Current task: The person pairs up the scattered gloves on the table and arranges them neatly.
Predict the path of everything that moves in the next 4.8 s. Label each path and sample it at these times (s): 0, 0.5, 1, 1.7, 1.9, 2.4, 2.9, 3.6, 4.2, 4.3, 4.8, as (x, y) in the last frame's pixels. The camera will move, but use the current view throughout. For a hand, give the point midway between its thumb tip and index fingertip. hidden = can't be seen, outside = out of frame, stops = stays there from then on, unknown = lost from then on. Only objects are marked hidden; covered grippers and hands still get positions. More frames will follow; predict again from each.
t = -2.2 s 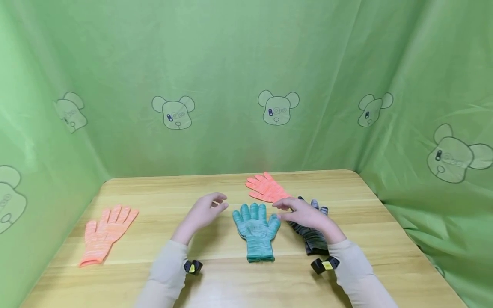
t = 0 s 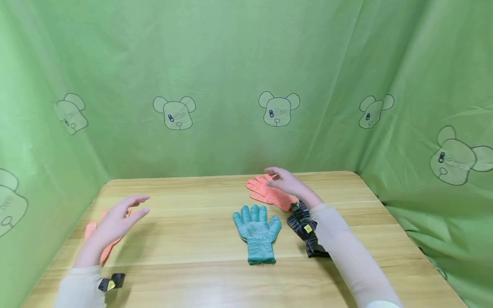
orange knit glove: (106, 242) (106, 242) (106, 242) (106, 242) (109, 243) (114, 244) (122, 240) (135, 236) (135, 237) (136, 237) (142, 234)
left hand: (163, 201) (147, 205) (137, 210) (124, 224) unknown
right hand: (277, 175) (277, 174) (279, 179) (280, 182) (280, 183) (280, 186) (282, 189) stops

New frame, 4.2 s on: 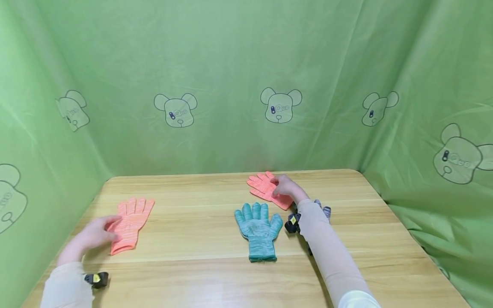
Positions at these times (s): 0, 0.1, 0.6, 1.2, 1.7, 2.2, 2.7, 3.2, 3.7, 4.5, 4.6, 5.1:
orange knit glove: (130, 225) (131, 225) (138, 222) (148, 222) (156, 223) (164, 222) (171, 222) (176, 223) (175, 224) (178, 222) (179, 222) (184, 224)
orange knit glove: (270, 191) (270, 191) (270, 191) (271, 191) (272, 191) (273, 188) (272, 186) (270, 184) (267, 183) (260, 185) (258, 186) (253, 187)
left hand: (135, 225) (136, 226) (144, 227) (155, 227) (163, 227) (171, 227) (179, 229) (182, 227) (176, 230) (180, 229) (181, 229) (186, 231)
right hand: (283, 187) (283, 187) (283, 188) (284, 188) (285, 186) (287, 183) (286, 181) (284, 179) (282, 178) (275, 180) (273, 181) (268, 182)

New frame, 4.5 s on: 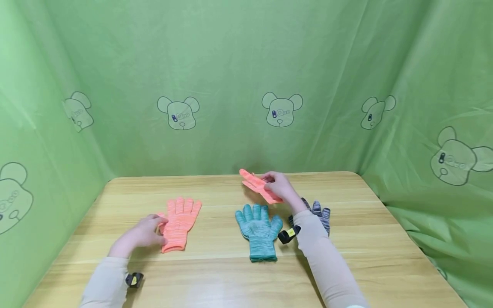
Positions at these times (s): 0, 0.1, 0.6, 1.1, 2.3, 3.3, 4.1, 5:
orange knit glove: (180, 223) (181, 223) (185, 225) (190, 226) (200, 233) (201, 234) (202, 234) (203, 245)
orange knit glove: (260, 187) (259, 187) (254, 188) (249, 189) (234, 193) (222, 197) (218, 199) (216, 201)
left hand: (181, 230) (182, 231) (187, 232) (193, 233) (203, 237) (205, 237) (206, 235) (217, 214)
right hand: (275, 182) (274, 183) (268, 184) (263, 184) (249, 187) (238, 192) (234, 192) (232, 195)

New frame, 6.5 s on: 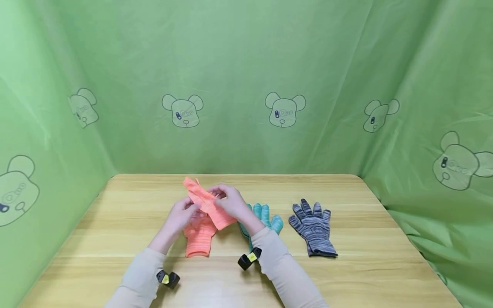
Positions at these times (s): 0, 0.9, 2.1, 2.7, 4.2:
orange knit glove: (207, 204) (204, 203) (197, 213) (197, 217) (197, 222)
left hand: (214, 203) (209, 201) (203, 208) (202, 211) (201, 217)
right hand: (225, 196) (222, 192) (214, 205) (214, 208) (215, 213)

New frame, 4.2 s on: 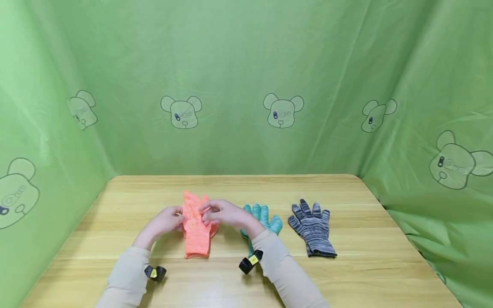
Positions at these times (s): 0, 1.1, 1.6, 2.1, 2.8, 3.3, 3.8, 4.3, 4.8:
left hand: (201, 218) (199, 221) (199, 223) stops
right hand: (214, 214) (215, 225) (217, 225) (217, 228) (221, 222) (231, 209) stops

